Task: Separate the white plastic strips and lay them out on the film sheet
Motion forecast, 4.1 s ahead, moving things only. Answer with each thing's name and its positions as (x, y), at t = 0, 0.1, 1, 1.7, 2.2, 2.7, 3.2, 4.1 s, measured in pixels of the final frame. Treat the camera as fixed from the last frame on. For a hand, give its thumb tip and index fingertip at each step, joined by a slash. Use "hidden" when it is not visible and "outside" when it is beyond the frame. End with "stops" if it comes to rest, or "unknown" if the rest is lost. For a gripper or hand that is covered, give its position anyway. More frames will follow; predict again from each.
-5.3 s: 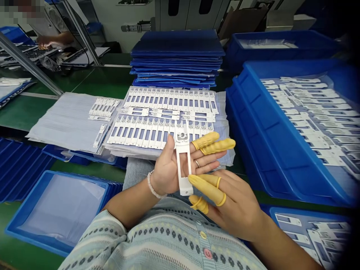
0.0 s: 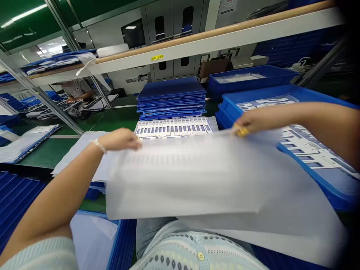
translucent white film sheet: (197, 178) (195, 153) (177, 148) (174, 148) (165, 140) stops
blue divider board: (172, 86) (172, 86) (172, 86) (172, 86) (172, 86) (168, 88) (170, 92) (182, 127)
right hand: (231, 115)/(244, 125) (230, 93)/(239, 97) (225, 167)/(217, 163) (222, 174)/(209, 160) (189, 150)/(192, 153) (179, 99)/(181, 99) (182, 100)/(179, 99) (236, 141)/(238, 126)

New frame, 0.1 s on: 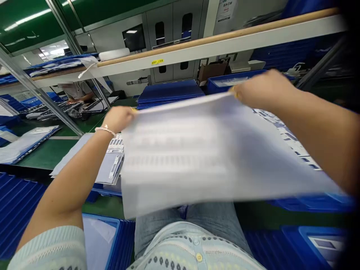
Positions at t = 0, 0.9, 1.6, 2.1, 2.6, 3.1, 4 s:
translucent white film sheet: (194, 154) (176, 149) (173, 149) (165, 141) stops
blue divider board: (170, 92) (170, 92) (170, 92) (170, 92) (168, 90) (170, 94) (182, 128)
right hand: (228, 95)/(236, 100) (224, 168)/(216, 164) (221, 175)/(208, 161) (188, 151)/(191, 154) (179, 101)/(180, 101) (181, 102)/(179, 101) (234, 143)/(235, 127)

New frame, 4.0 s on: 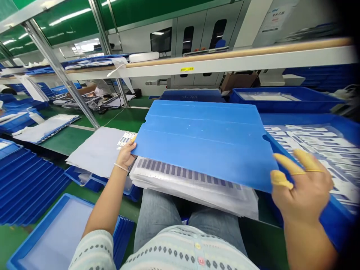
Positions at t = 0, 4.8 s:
blue divider board: (202, 141) (196, 157)
left hand: (138, 143)/(139, 137) (221, 171)/(226, 161)
right hand: (266, 171)/(271, 154) (212, 186)/(214, 176)

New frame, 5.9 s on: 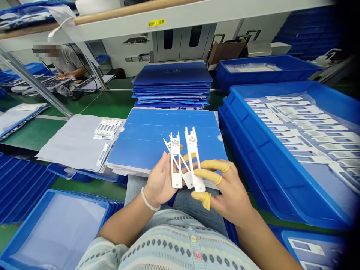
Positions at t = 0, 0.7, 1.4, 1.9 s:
bunch of white plastic strips: (183, 160) (181, 166) (179, 167) (165, 166)
left hand: (167, 151)/(184, 146) (172, 156)/(187, 146) (169, 160)/(183, 149) (156, 160)/(173, 152)
right hand: (195, 190)/(195, 174) (194, 201)/(193, 178) (195, 204)/(189, 188) (176, 191)/(166, 187)

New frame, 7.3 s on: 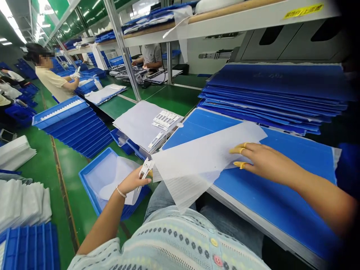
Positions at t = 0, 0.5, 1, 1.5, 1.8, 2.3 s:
bunch of white plastic strips: (146, 168) (151, 163) (151, 135) (163, 133) stops
translucent white film sheet: (202, 159) (206, 160) (241, 137) (233, 156) (232, 156) (231, 161)
left hand: (153, 178)/(151, 170) (160, 171)/(159, 164) (161, 141)/(158, 132) (172, 141)/(169, 136) (169, 142)/(167, 137) (167, 139)/(165, 137)
right hand: (235, 163)/(228, 154) (217, 169)/(217, 171) (282, 89)/(279, 93) (252, 108)/(254, 114) (232, 119)/(239, 119) (227, 129)/(225, 123)

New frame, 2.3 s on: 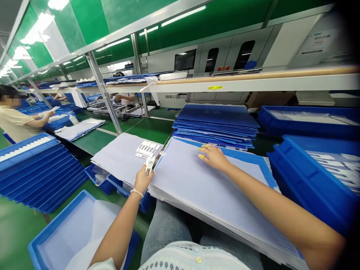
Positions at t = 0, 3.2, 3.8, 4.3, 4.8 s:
bunch of white plastic strips: (150, 163) (107, 244) (41, 170) (58, 107) (72, 54)
translucent white film sheet: (101, 229) (103, 236) (68, 161) (112, 155) (252, 137)
left hand: (153, 170)/(151, 169) (112, 243)/(108, 245) (67, 156)/(59, 174) unknown
right hand: (200, 155)/(198, 150) (199, 218)/(189, 214) (132, 203)/(140, 167) (146, 167)/(141, 140) (197, 130)/(194, 131)

